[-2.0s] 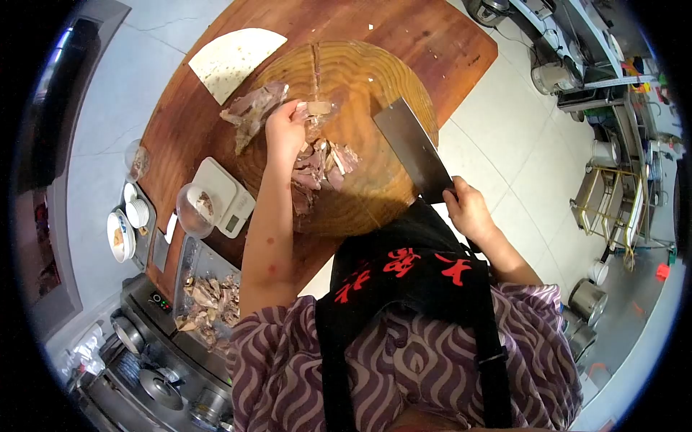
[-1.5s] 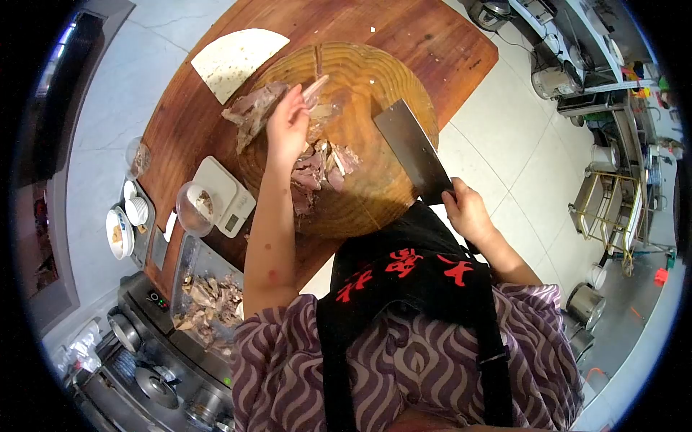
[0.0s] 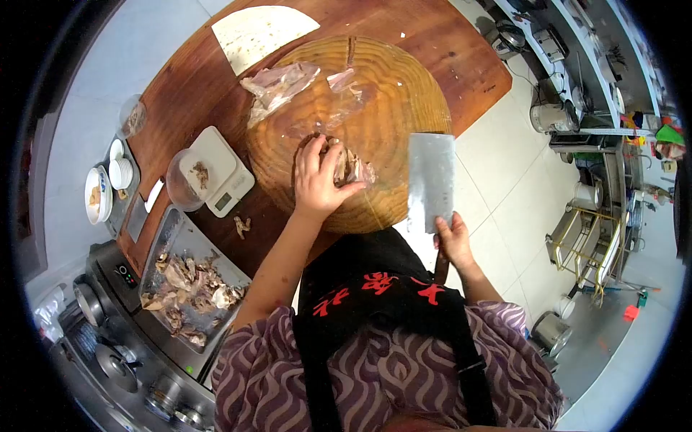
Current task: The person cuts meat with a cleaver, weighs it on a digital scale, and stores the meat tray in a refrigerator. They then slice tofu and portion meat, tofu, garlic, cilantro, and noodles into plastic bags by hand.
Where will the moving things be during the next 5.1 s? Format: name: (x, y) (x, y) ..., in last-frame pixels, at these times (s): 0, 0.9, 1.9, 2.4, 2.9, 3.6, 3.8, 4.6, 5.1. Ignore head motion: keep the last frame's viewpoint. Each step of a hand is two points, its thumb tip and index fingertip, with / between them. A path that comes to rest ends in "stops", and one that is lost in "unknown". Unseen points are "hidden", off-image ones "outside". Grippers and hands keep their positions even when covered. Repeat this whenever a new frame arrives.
wooden-handled cleaver: (431, 184) (226, 196) (418, 143) (420, 133) (421, 132) (421, 133) (423, 132) (354, 133) (358, 136)
pile of sliced meat: (346, 165) (192, 170) stops
left hand: (361, 185)/(340, 147) (188, 172)/(172, 169) (177, 260)/(170, 254) (282, 169)/(278, 154) (337, 93)/(331, 86) (182, 204)/(171, 201) (264, 215)/(261, 207) (262, 298)/(251, 288) (226, 351)/(219, 345)
right hand: (437, 218)/(438, 218) (238, 223)/(241, 215) (436, 188)/(438, 186) (446, 175)/(448, 169) (447, 173)/(449, 166) (443, 173)/(447, 166) (440, 173)/(444, 168) (384, 183)/(378, 157) (241, 254)/(236, 235)

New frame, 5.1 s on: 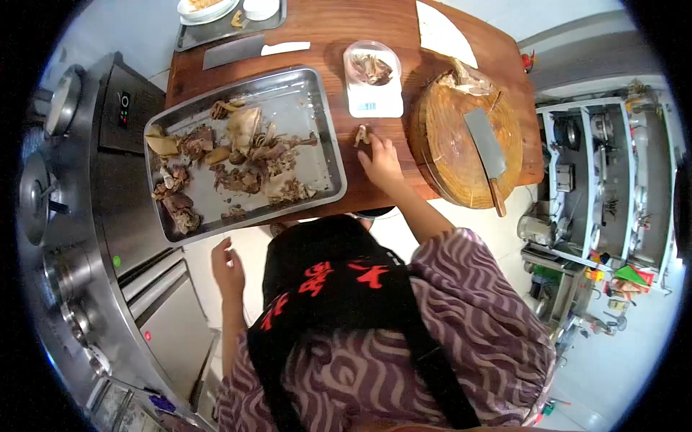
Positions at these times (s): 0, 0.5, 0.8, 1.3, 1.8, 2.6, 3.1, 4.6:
large bone-in piece of meat: (465, 81) (465, 81) (465, 81) (465, 81) (465, 81) (477, 83) (381, 120) (244, 241)
large metal tray of meat: (247, 151) (247, 151) (243, 153) (250, 186) (243, 175) (249, 179) (245, 188) (204, 263)
steel refrigerator door: (175, 329) (175, 329) (175, 329) (175, 329) (175, 329) (175, 329) (175, 329) (177, 349)
left hand: (231, 251)/(228, 239) (201, 287)/(199, 280) (189, 301)/(187, 298) (134, 289)/(131, 291) (126, 287)/(122, 292) (471, 89)/(477, 70) (391, 136)/(372, 108) (173, 324)/(164, 329)
right hand: (364, 153)/(373, 136) (350, 134)/(352, 131) (334, 125)/(340, 117) (339, 162)/(338, 165) (325, 171)/(327, 169) (347, 195)/(343, 180) (328, 195)/(327, 181) (293, 276)/(285, 268)

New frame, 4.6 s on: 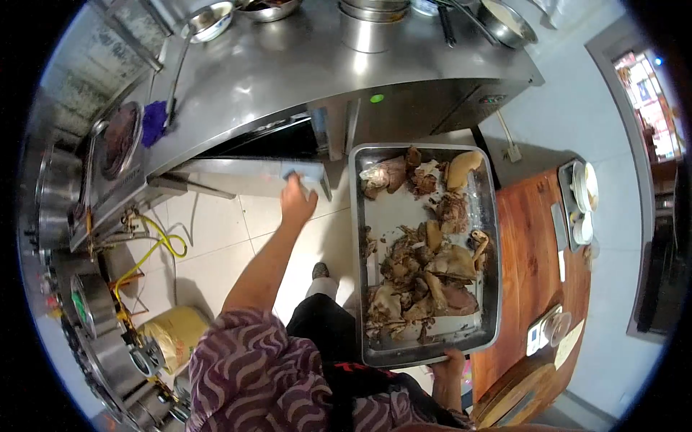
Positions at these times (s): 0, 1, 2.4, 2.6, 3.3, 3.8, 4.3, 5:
pile of sliced meat: (550, 325) (550, 325) (550, 325) (550, 325) (554, 337) (506, 314) hidden hidden
large metal tray of meat: (425, 254) (268, 159) hidden hidden hidden hidden hidden hidden
clear plastic bowl: (556, 326) (556, 326) (556, 326) (556, 326) (564, 340) (516, 319) (555, 335) (557, 329)
steel refrigerator door: (247, 176) (212, 243) (261, 151) (286, 146) stops
left hand: (313, 192)/(300, 175) (220, 315)/(205, 300) (280, 135)/(274, 135) (328, 156)/(322, 155) (436, 222)/(425, 206) (473, 230)/(480, 208) (465, 254)/(483, 225) (461, 242)/(477, 221)
right hand: (447, 351)/(445, 340) (290, 164)/(291, 161) (446, 299)/(445, 292) (496, 339)/(493, 335) (552, 351)/(554, 348) (510, 332)/(513, 322) (548, 344)/(546, 343) (553, 340)/(551, 336)

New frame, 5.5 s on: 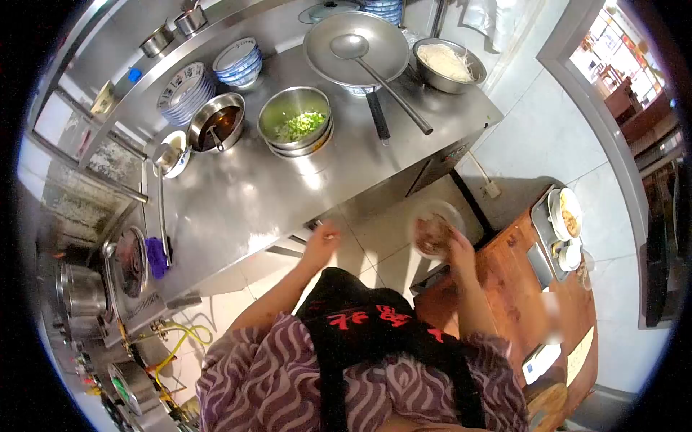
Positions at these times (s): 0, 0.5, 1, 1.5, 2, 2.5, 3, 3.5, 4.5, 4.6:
pile of sliced meat: (432, 234) (357, 162) stops
clear plastic bowl: (436, 230) (356, 162) stops
clear plastic bag: hidden hidden hidden hidden outside outside (414, 37) (349, 114) (323, 136) (311, 135)
left hand: (337, 238)/(331, 221) (297, 156)/(302, 151) (285, 152)/(288, 157) (290, 171)/(287, 176) (278, 193)/(274, 197) (271, 157)/(264, 153) (407, 54)/(395, 52) (341, 100)/(340, 102) (279, 132)/(239, 115) (279, 148)/(260, 137)
right hand: (451, 240)/(446, 227) (381, 201)/(392, 204) outside outside outside outside (409, 62)/(413, 57) (365, 96)/(345, 74) (315, 129)/(320, 133) (314, 127)/(315, 128)

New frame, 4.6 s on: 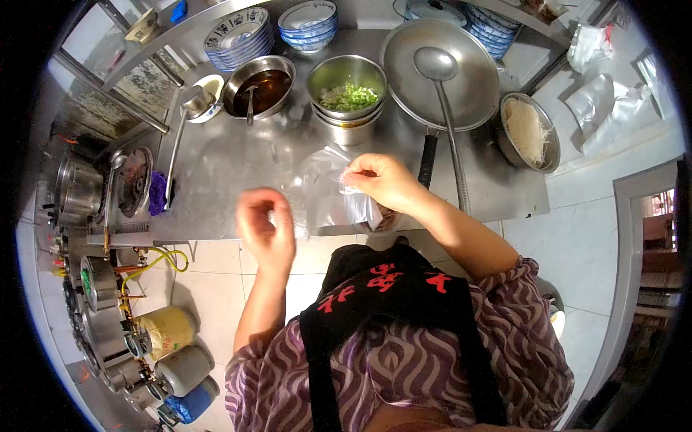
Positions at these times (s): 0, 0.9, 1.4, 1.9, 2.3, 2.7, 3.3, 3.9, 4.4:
clear plastic bag: (337, 189) (435, 213) (487, 182) (496, 207) (489, 201) (492, 198) (491, 192) (480, 202) (489, 198)
handful of white noodles: hidden hidden hidden (533, 132) (523, 140) (544, 142) (557, 127) (497, 191) (508, 191)
left hand: (293, 201)/(273, 182) (481, 223)/(480, 210) (502, 159)/(507, 150) (499, 192)/(498, 180) (485, 190)/(483, 178) (485, 190)/(484, 177) (486, 188)/(486, 170) (488, 188)/(489, 161) (496, 196)/(491, 169)
right hand: (344, 181)/(345, 179) (467, 199)/(463, 175) (549, 184)/(541, 170) (537, 135)/(536, 131) (527, 142)/(529, 136) (541, 137)/(542, 141) (552, 131)/(549, 134) (498, 188)/(497, 187) (511, 165)/(507, 155)

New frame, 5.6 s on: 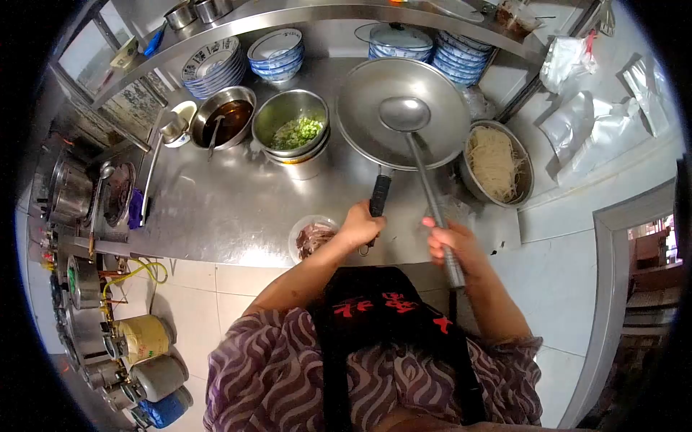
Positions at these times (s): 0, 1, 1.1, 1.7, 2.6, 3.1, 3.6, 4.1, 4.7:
steel wok with black handle: (402, 113) (104, 217) (95, 217) (102, 192) (109, 182) stops
long steel ladle: (425, 180) (192, 218) (167, 233) (112, 207) stops
steel bowl of chopped scallions: (291, 123) (291, 123) (291, 123) (291, 123) (293, 123) (297, 124) (264, 97) (200, 202) (196, 193)
left hand: (384, 221)/(376, 216) (143, 310)/(143, 304) (129, 294)/(130, 290) (116, 234)/(116, 240) (185, 159)/(191, 156) (262, 134)/(258, 135) (223, 109)/(229, 109) (176, 215)/(180, 216) (262, 150)/(254, 148)
right hand: (434, 230)/(426, 222) (142, 269)/(150, 269) (123, 266)/(131, 268) (176, 251)/(180, 248) (319, 116)/(329, 127) (334, 119)/(338, 112) (297, 76)/(306, 78) (320, 131)/(328, 132) (325, 137)/(327, 135)

